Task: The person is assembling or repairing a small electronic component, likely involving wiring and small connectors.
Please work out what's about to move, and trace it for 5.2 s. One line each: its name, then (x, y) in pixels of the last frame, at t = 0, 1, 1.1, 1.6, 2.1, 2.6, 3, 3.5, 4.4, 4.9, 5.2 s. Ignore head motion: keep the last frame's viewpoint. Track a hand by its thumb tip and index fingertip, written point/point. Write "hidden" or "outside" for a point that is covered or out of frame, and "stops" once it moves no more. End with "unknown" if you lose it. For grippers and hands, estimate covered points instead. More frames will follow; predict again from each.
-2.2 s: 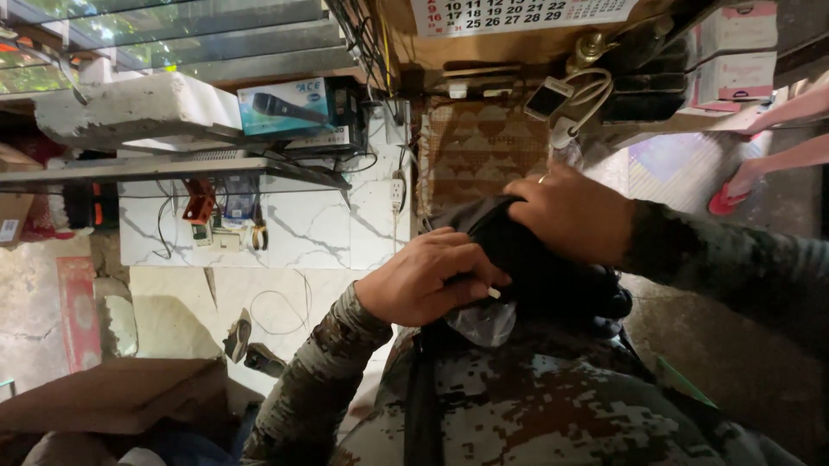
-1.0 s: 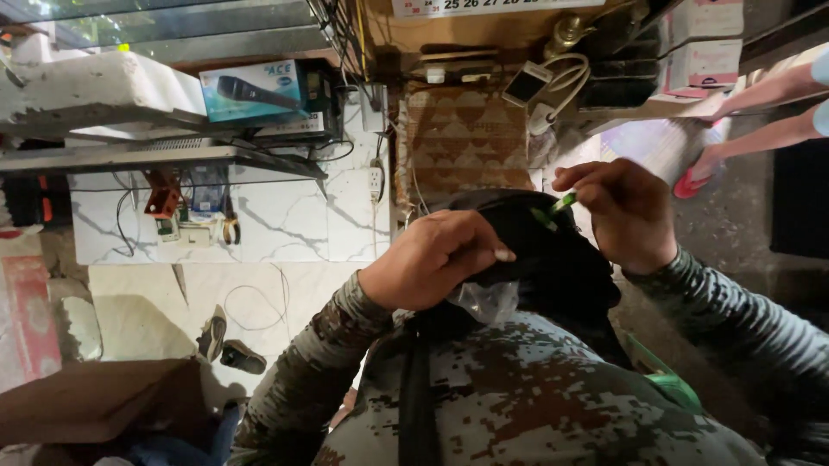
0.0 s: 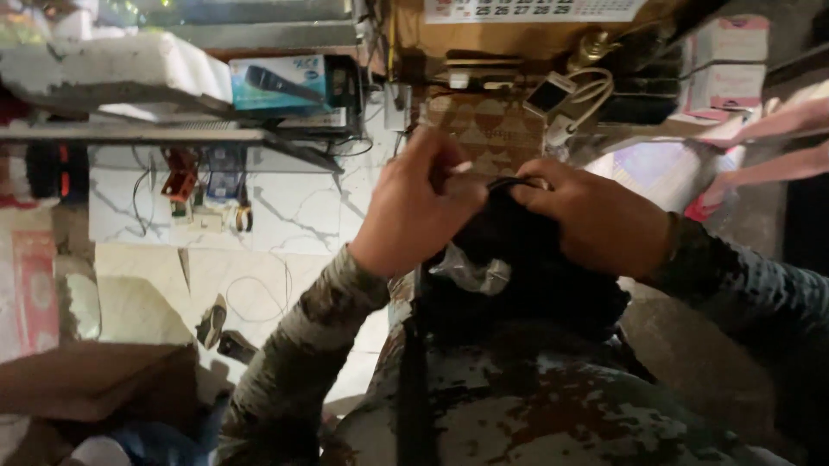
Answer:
small white connector cap: (462, 168) (351, 216) (349, 214) (376, 167) (387, 146) (396, 144) (414, 151) (415, 155) (361, 149) (279, 170) (268, 156)
thin black cable: hidden hidden hidden hidden hidden hidden hidden hidden hidden (473, 166) (467, 131)
left hand: (469, 177)/(442, 159) (361, 201)/(351, 196) (357, 195)/(343, 195) (385, 176)/(381, 154) (391, 160)/(388, 140) (403, 158)/(397, 144) (413, 167)/(404, 159) (418, 168)/(405, 168) (379, 169)/(391, 135) (267, 192)/(300, 165) (269, 171)/(286, 161)
right hand: (560, 229)/(511, 193) (480, 291)/(435, 274) (490, 294)/(442, 280) (461, 195)/(469, 182) (442, 187)/(453, 184) (452, 195)/(462, 190) (463, 196)/(472, 190) (470, 201)/(471, 199) (468, 194)/(462, 190) (485, 176)/(484, 162) (494, 149)/(487, 128)

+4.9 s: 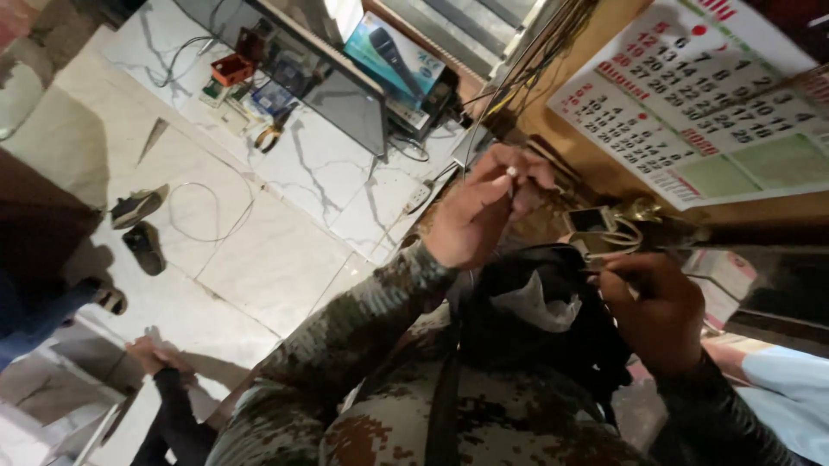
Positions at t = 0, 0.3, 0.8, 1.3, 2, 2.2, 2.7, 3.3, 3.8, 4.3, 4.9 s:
small white connector cap: (512, 171) (508, 154) (505, 151) (514, 156) (514, 159) (517, 161) (515, 161) (532, 174) (502, 153) (496, 156) (495, 159)
thin black cable: (598, 264) (634, 241) (571, 197) (535, 174) (527, 173) (525, 173) (531, 178) (527, 174) (523, 171) (525, 168) (514, 168)
left hand: (495, 179)/(523, 177) (500, 165)/(517, 167) (494, 165)/(514, 154) (503, 173)/(510, 148) (502, 171)/(517, 159) (503, 173)/(518, 162) (504, 178)/(509, 162) (522, 189)/(514, 174) (499, 170)/(502, 157) (490, 168)/(502, 164) (486, 170)/(496, 171)
right hand: (603, 278)/(610, 267) (647, 268)/(656, 251) (588, 212)/(576, 196) (548, 187)/(553, 174) (536, 185)/(543, 175) (533, 187)/(540, 176) (542, 193)/(548, 177) (541, 175)/(539, 170) (550, 176)/(533, 165) (535, 184)/(544, 168) (522, 183)/(528, 167)

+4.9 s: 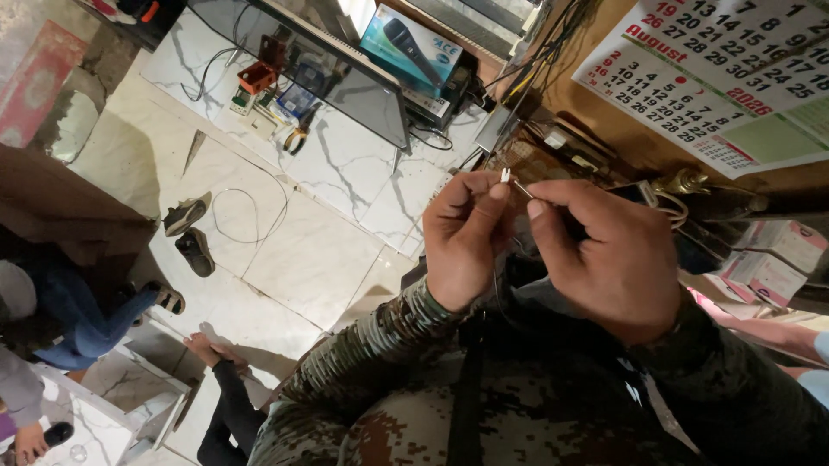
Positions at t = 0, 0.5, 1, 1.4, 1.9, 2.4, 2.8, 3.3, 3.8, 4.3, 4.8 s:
small white connector cap: (505, 175) (508, 177) (506, 179) (508, 182) (523, 194) (555, 207) (635, 216) (718, 236) (753, 258) hidden hidden
thin black cable: (523, 189) (519, 194) (516, 188) (519, 162) (533, 178) hidden hidden hidden (743, 258) (608, 215) (633, 302)
left hand: (496, 187)/(507, 187) (500, 192)/(511, 180) (499, 193)/(507, 181) (497, 192)/(510, 187) (518, 203)/(527, 210) (552, 224)/(548, 224) (627, 228)/(620, 221) (677, 245)/(697, 236) (674, 274)/(771, 248) (590, 227)/(606, 218) (618, 320)/(616, 314)
right hand: (532, 206)/(538, 187) (526, 205)/(526, 180) (523, 207)/(521, 176) (528, 206)/(521, 184) (555, 200)/(553, 189) (576, 211)/(564, 202) (654, 224)/(642, 210) (726, 253)/(714, 240) (760, 283)/(755, 251) (807, 317)/(812, 303) (643, 323)/(644, 313)

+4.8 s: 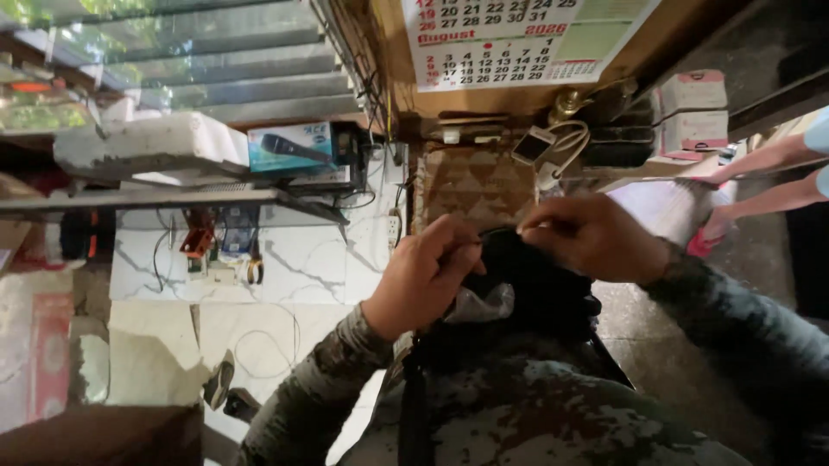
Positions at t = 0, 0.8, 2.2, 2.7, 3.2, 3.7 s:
thin black cable: (497, 230) (492, 208) hidden hidden hidden hidden
left hand: (478, 258)/(477, 253) (476, 225)/(475, 217) (436, 5)/(435, 9) outside outside (124, 63)/(142, 24)
right hand: (527, 237)/(528, 227) (522, 209)/(507, 207) (525, 218)/(534, 207) (556, 193)/(557, 186) outside outside

